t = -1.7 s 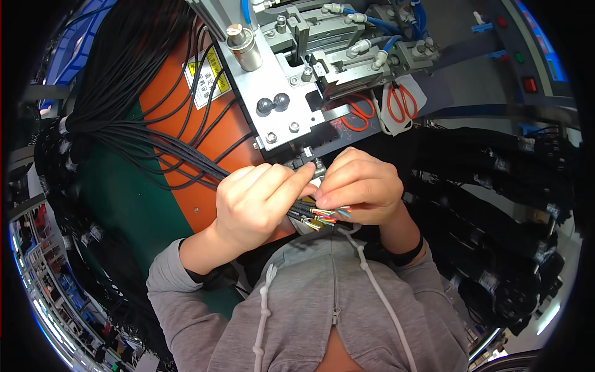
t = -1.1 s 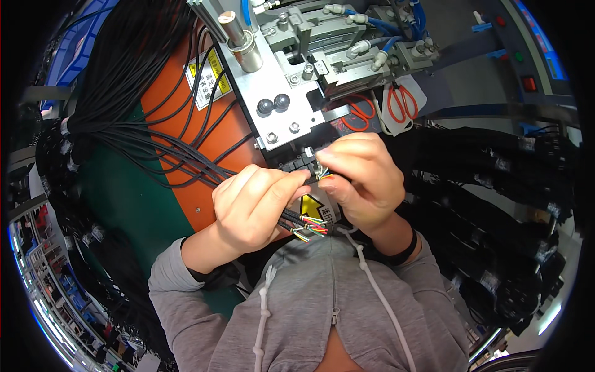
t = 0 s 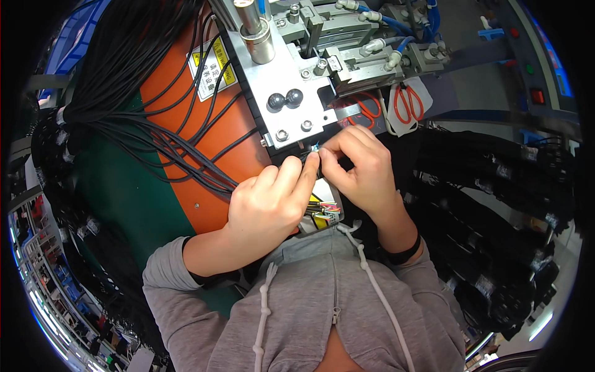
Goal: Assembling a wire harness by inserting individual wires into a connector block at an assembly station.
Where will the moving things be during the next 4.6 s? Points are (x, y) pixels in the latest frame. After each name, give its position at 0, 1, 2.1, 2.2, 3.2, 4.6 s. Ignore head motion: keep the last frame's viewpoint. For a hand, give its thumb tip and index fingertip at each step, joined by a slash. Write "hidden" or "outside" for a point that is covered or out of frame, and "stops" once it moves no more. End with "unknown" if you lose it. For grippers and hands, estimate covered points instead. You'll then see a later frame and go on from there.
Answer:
bunch of black cables with colored wire ends: (216, 179) (212, 171) (215, 167) (216, 167) (212, 178) (203, 155)
left hand: (290, 185)/(313, 156) (287, 181)/(293, 165) (305, 179)/(303, 172) (305, 179)/(303, 171) (292, 177)/(309, 153) (303, 185)/(306, 163)
right hand: (328, 152)/(332, 151) (324, 148)/(326, 141) (319, 176)/(328, 163) (320, 174)/(330, 162) (325, 145)/(331, 146) (325, 188)/(335, 170)

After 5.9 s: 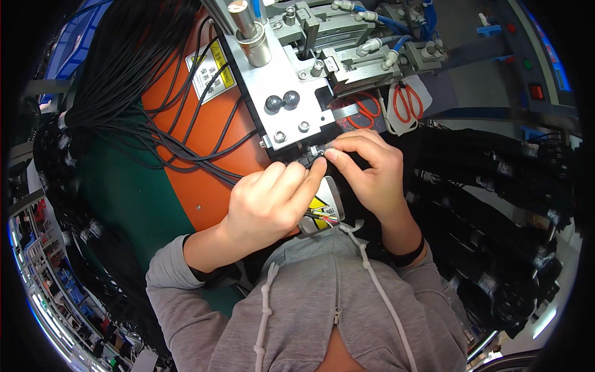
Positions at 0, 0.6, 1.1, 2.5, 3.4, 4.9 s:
bunch of black cables with colored wire ends: (216, 171) (213, 176) (213, 174) (213, 163) (220, 176) (224, 161)
left hand: (296, 187)/(318, 161) (293, 181)/(309, 154) (285, 184)/(292, 165) (300, 177)/(301, 169) (294, 184)/(307, 157) (301, 178)/(298, 168)
right hand: (330, 156)/(336, 152) (322, 148)/(329, 148) (320, 147)/(325, 144) (315, 167)/(326, 157) (324, 152)/(330, 152) (314, 165)/(329, 161)

